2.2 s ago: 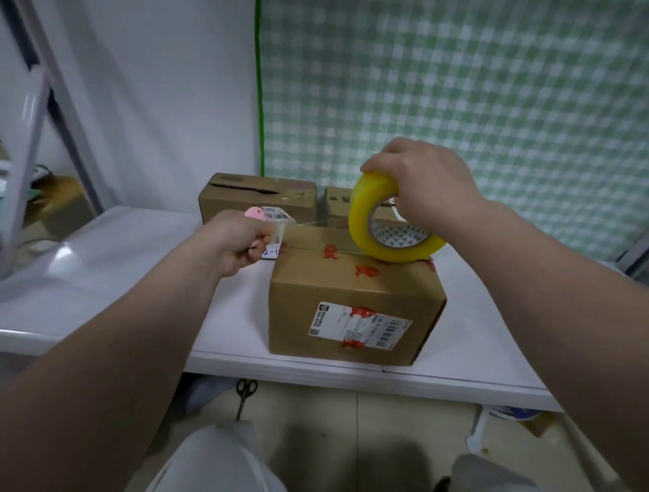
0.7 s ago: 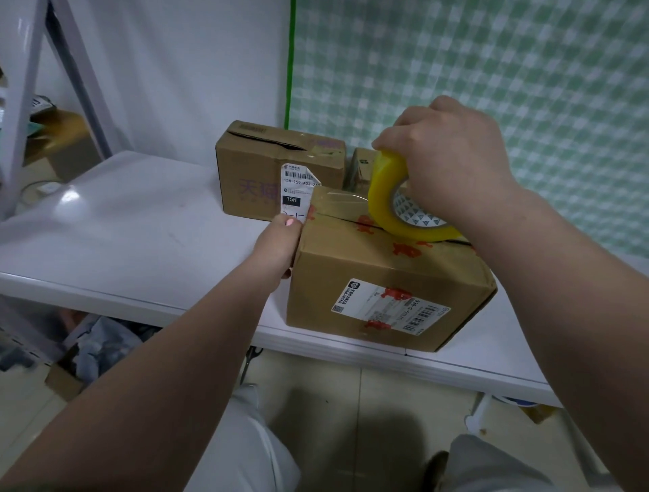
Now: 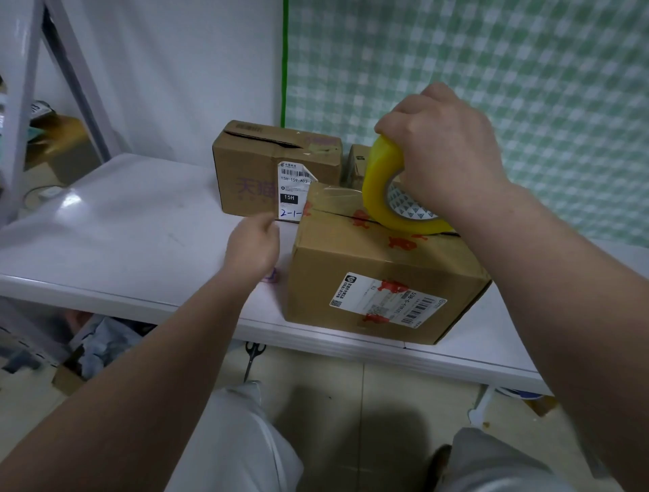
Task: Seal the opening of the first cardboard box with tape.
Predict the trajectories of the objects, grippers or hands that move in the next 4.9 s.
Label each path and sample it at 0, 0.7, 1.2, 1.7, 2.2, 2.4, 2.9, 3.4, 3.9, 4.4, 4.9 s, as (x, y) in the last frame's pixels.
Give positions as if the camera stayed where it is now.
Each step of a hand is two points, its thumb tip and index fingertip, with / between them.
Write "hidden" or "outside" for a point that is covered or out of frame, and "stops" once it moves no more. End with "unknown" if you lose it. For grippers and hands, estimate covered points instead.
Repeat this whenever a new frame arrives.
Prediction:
yellow packing tape roll: (411, 187) (430, 174) (431, 175) (431, 174) (416, 156) (418, 157) (421, 156) (406, 171) (483, 186) (521, 202) (524, 202)
cardboard box with red prints: (383, 267) (388, 269) (387, 269) (388, 270) (385, 272) (385, 272) (384, 272) (382, 274) (387, 273) (388, 272) (400, 273)
left hand: (272, 223)/(275, 220) (339, 225)/(328, 227) (343, 227)/(340, 204) (346, 218)/(333, 191) (352, 220)/(338, 190) (350, 218)/(326, 180) (349, 224)/(334, 189) (389, 231)/(368, 196) (386, 236)/(356, 185) (410, 231)/(361, 197) (459, 255)/(427, 199)
right hand: (425, 142)/(395, 125) (429, 195)/(442, 182) (431, 196)/(447, 170) (436, 191)/(457, 172) (423, 171)/(444, 158) (425, 169)/(446, 160) (431, 165)/(450, 164) (415, 187)/(442, 163) (515, 184)/(535, 116) (558, 178)/(543, 118) (544, 198)/(579, 162)

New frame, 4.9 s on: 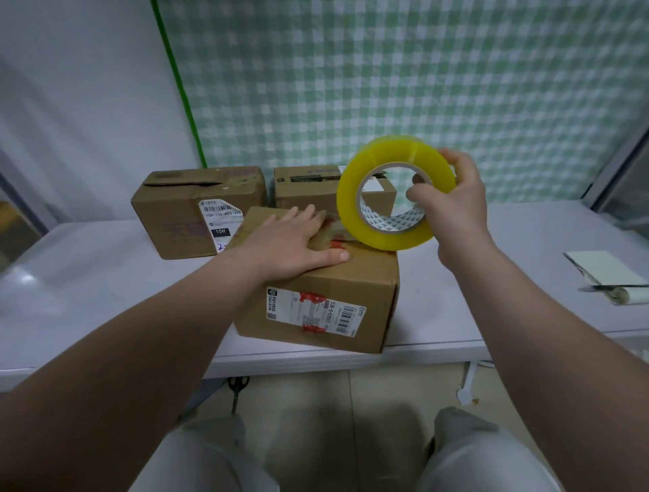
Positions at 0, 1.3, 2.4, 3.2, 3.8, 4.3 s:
yellow packing tape roll: (396, 194) (438, 214) (415, 304) (436, 409) (402, 400) (388, 388)
cardboard box with red prints: (314, 281) (318, 280) (316, 285) (326, 289) (328, 291) (329, 285)
left hand: (348, 254)/(327, 207) (350, 253)/(343, 218) (352, 322)/(367, 263) (344, 301)/(362, 257) (341, 301)/(373, 271) (372, 293)/(354, 256)
right hand: (409, 187)/(427, 151) (467, 208)/(451, 152) (416, 269)/(409, 281) (442, 361)/(404, 365) (395, 368)/(384, 369) (391, 372)/(376, 365)

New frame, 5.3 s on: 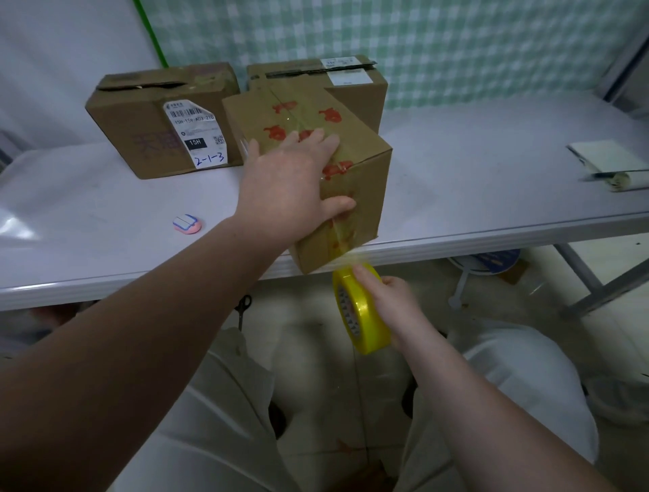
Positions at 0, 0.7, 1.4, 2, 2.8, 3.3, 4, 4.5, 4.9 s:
yellow packing tape roll: (361, 307) (379, 318) (395, 262) (433, 212) (427, 142) (402, 77) outside (371, 15) (396, 84)
cardboard box with red prints: (312, 178) (317, 176) (315, 90) (301, 50) (293, 106) (272, 111) (278, 144) stops
left hand: (358, 195)/(341, 131) (317, 200)/(269, 134) (272, 98)/(229, 60) (333, 155)/outside (258, 52)/(240, 84) (240, 3)/outside (285, 51)/(280, 13) (309, 60)/(273, 19) (296, 22)/(279, 36)
right hand: (349, 262)/(357, 293) (352, 271)/(383, 224) (374, 180)/(385, 135) (375, 119)/(383, 147) (385, 85)/(395, 107) (339, 4)/(354, 27) outside outside outside/(379, 24)

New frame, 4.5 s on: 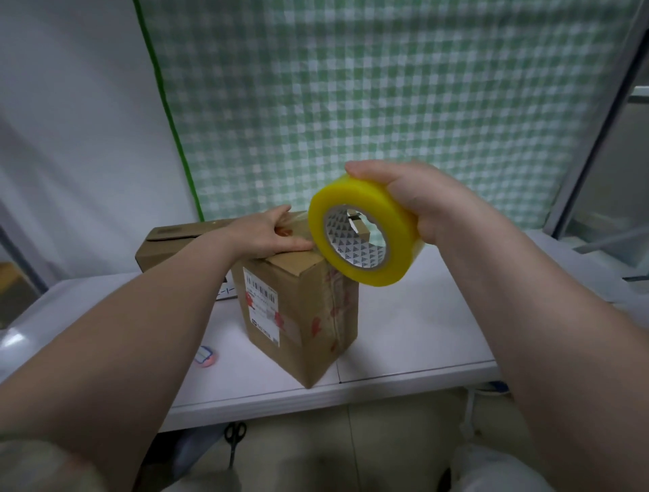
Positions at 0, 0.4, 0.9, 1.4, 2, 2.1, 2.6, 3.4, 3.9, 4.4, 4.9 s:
yellow packing tape roll: (365, 231) (385, 269) (381, 294) (376, 300) (348, 271) (334, 252) (314, 270) (315, 268) (322, 261) (323, 265) (343, 284)
cardboard box with red prints: (298, 297) (299, 300) (297, 299) (299, 296) (299, 299) (296, 294) (291, 274) (283, 268) (331, 335) (326, 333) (329, 328)
left hand: (321, 245)/(294, 207) (317, 237)/(298, 218) (313, 229)/(300, 217) (291, 220)/(284, 211) (313, 258)/(309, 223) (293, 233)/(296, 213) (261, 196)/(262, 210) (254, 186)/(254, 209) (274, 251)/(272, 259) (341, 384)/(298, 292) (341, 367)/(306, 298)
right hand: (338, 168)/(345, 187) (362, 209)/(370, 230) (361, 237)/(368, 260) (362, 248)/(364, 271) (341, 228)/(335, 231) (325, 214)/(323, 217) (304, 221)/(307, 244) (300, 225)/(306, 248) (307, 208)/(315, 224) (316, 214)/(319, 232) (325, 229)/(339, 243)

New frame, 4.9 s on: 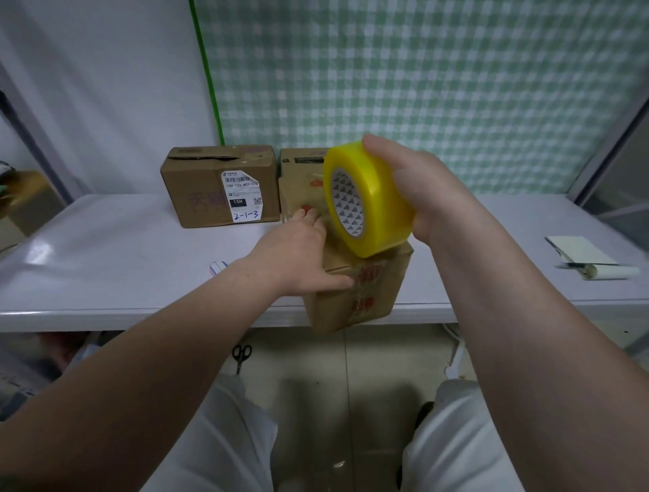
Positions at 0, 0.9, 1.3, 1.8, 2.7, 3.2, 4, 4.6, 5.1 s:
yellow packing tape roll: (367, 199) (407, 316) (392, 324) (379, 342) (334, 329) (273, 341) (260, 349) (280, 349) (283, 348)
cardboard box with red prints: (343, 254) (340, 239) (342, 240) (344, 240) (335, 237) stops
small pink box cutter: (218, 268) (218, 268) (218, 268) (218, 268) (218, 268) (218, 268) (248, 266) (282, 263) (319, 288)
left hand: (354, 280)/(326, 219) (354, 264)/(320, 222) (347, 265)/(321, 221) (385, 247)/(342, 208) (308, 252)/(292, 240) (269, 292)/(284, 287) (256, 297)/(278, 301) (284, 310)/(303, 300) (296, 311)/(306, 293)
right hand: (358, 136)/(367, 160) (401, 253)/(403, 284) (387, 276)/(389, 308) (372, 291)/(379, 316) (339, 292)/(332, 299) (239, 254)/(252, 277) (231, 266)/(226, 265) (281, 270)/(257, 255) (307, 281)/(325, 291)

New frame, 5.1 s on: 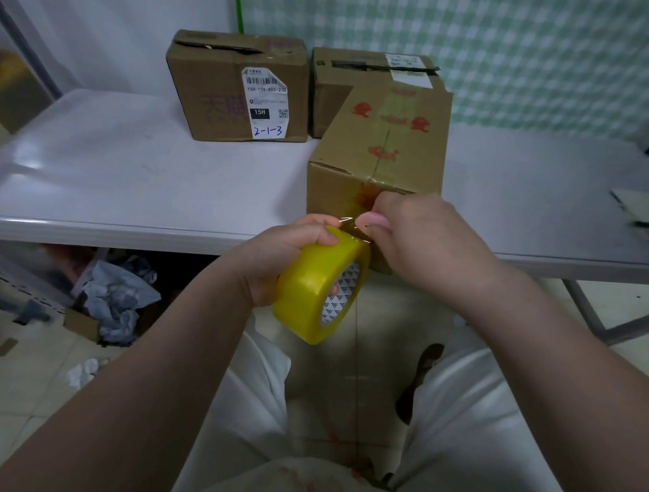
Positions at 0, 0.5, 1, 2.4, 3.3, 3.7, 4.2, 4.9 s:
yellow packing tape roll: (321, 286) (322, 284) (323, 271) (321, 289) (319, 290) (322, 295) (328, 292) (310, 291)
cardboard box with red prints: (380, 170) (380, 170) (380, 170) (386, 158) (376, 155) stops
small pink box cutter: (372, 222) (356, 219) (396, 232) hidden (448, 221) stops
left hand: (343, 247)/(349, 227) (343, 246)/(349, 227) (348, 230)/(351, 215) (353, 250)/(359, 239) (336, 258)/(344, 236) (352, 274)/(353, 240) (358, 273)/(359, 221) (304, 242)/(304, 253)
right hand: (359, 212)/(377, 226) (361, 216)/(366, 217) (403, 217)/(409, 224) (383, 196)/(437, 140) (372, 220)/(368, 238) (356, 242)/(353, 252) (361, 235)/(361, 247) (311, 260)/(319, 231)

